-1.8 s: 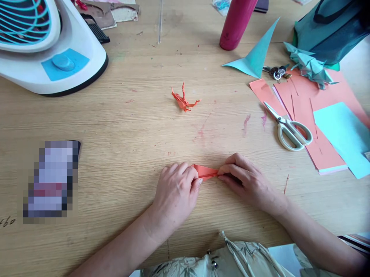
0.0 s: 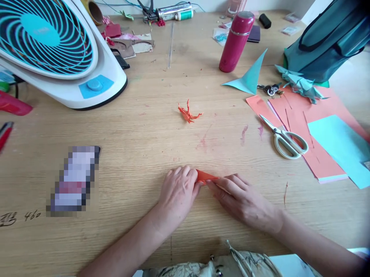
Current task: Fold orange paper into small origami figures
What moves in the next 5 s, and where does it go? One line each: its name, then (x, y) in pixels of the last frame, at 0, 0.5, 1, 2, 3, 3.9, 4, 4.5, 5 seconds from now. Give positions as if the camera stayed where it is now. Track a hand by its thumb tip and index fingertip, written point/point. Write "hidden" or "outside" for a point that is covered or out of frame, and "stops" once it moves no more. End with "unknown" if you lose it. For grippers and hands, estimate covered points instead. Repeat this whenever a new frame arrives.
left hand: (197, 182)/(194, 184) (192, 182)/(189, 187) (181, 187)/(181, 188) (206, 213)/(201, 185) (193, 218)/(194, 189) (193, 184)/(204, 179) (192, 186)/(204, 180) (187, 184)/(202, 179) (191, 192)/(202, 176)
right hand: (221, 194)/(207, 186) (217, 197)/(200, 189) (218, 195)/(201, 188) (214, 203)/(198, 187) (215, 200)/(198, 185) (218, 190)/(205, 178) (219, 189)/(205, 178) (217, 192)/(199, 183) (209, 198)/(195, 189)

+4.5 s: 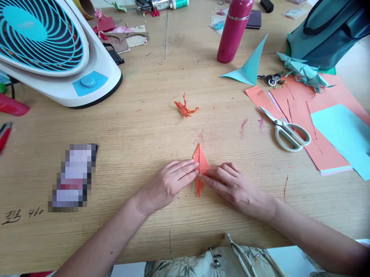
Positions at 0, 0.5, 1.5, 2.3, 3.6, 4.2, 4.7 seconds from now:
narrow folded orange paper: (201, 168) (201, 167) (200, 168) (197, 169) (191, 170) stops
left hand: (185, 178)/(200, 174) (189, 186)/(200, 171) (190, 178)/(201, 172) (191, 177)/(198, 173) (185, 176)/(189, 177) (182, 173)/(183, 177) (180, 172)/(181, 176)
right hand: (215, 186)/(197, 177) (208, 192)/(194, 184) (206, 181)/(200, 174) (202, 178)/(198, 177) (199, 173)/(195, 173) (200, 170)/(200, 174) (201, 169)/(201, 173)

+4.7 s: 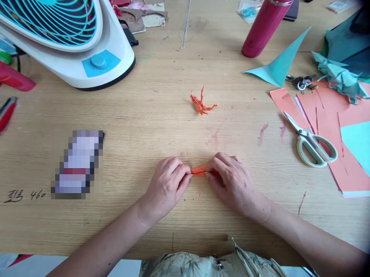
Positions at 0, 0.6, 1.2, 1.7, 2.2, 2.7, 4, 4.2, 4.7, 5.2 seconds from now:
narrow folded orange paper: (198, 171) (198, 172) (198, 172) (198, 172) (201, 172) (203, 172) (207, 171) (204, 172) (203, 171) (201, 172)
left hand: (189, 173)/(189, 177) (187, 173)/(188, 178) (185, 172)/(185, 176) (183, 172)/(182, 175) (197, 200)/(201, 176) (204, 205)/(203, 175) (206, 211)/(204, 175) (207, 211)/(204, 174) (209, 211)/(202, 172) (204, 207)/(196, 172)
right hand: (212, 172)/(212, 177) (211, 172)/(212, 177) (211, 172)/(212, 177) (211, 171)/(211, 177) (211, 172)/(211, 177) (216, 169)/(213, 173) (223, 194)/(212, 181) (215, 193)/(208, 171) (210, 194)/(203, 169) (207, 194)/(204, 169)

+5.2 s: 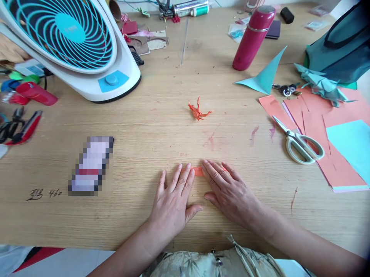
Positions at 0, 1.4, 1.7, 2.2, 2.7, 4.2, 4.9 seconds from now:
left hand: (202, 203)/(194, 171) (210, 202)/(200, 168) (210, 200)/(200, 168) (207, 201)/(198, 166) (189, 172)/(188, 147) (208, 169)/(202, 174) (211, 174)/(200, 170)
right hand: (205, 191)/(201, 168) (204, 200)/(202, 170) (205, 196)/(202, 169) (217, 185)/(212, 172) (208, 177)/(209, 171) (207, 167)/(212, 164) (220, 157)/(222, 159)

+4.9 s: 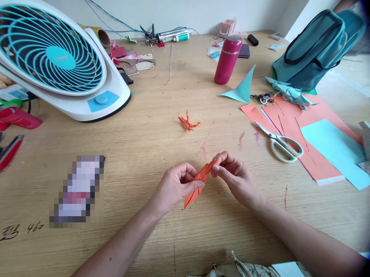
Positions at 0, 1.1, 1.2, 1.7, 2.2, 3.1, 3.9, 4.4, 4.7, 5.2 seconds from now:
narrow folded orange paper: (199, 181) (201, 177) (201, 177) (200, 177) (200, 177) (200, 175) (202, 174) stops
left hand: (206, 183)/(196, 181) (197, 192)/(205, 183) (196, 193)/(205, 182) (196, 194)/(205, 184) (196, 193)/(205, 183) (197, 192)/(206, 181) (196, 190)/(205, 177) (195, 192)/(206, 178) (195, 192)/(206, 179) (198, 191)/(205, 182)
right hand: (212, 166)/(215, 168) (213, 172)/(212, 175) (214, 170)/(213, 174) (211, 171)/(211, 175) (211, 173)/(212, 176) (212, 174)/(214, 179) (224, 184)/(219, 187) (224, 187)/(214, 182) (225, 185)/(215, 180) (221, 181)/(213, 179)

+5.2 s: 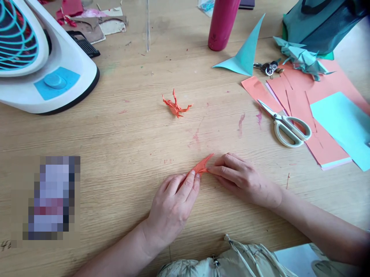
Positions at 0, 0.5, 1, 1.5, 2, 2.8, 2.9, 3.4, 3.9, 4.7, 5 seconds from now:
narrow folded orange paper: (198, 168) (196, 170) (196, 169) (196, 170) (197, 169) (197, 167) (196, 168) (198, 168) (204, 174) (207, 174) (208, 173)
left hand: (192, 189)/(200, 176) (192, 190)/(200, 177) (190, 189)/(201, 174) (190, 189)/(201, 173) (191, 190)/(199, 176) (188, 190)/(200, 173) (188, 190)/(200, 172) (188, 190)/(201, 173) (207, 199)/(212, 190) (201, 173)/(200, 170) (200, 171)/(199, 172)
right hand: (217, 175)/(208, 174) (216, 172)/(207, 173) (211, 164)/(208, 168) (209, 166)/(206, 171) (212, 175)/(211, 178) (218, 181)/(211, 179) (215, 183)/(207, 178) (234, 195)/(222, 178) (212, 194)/(199, 180) (215, 189)/(205, 185) (218, 190)/(204, 182)

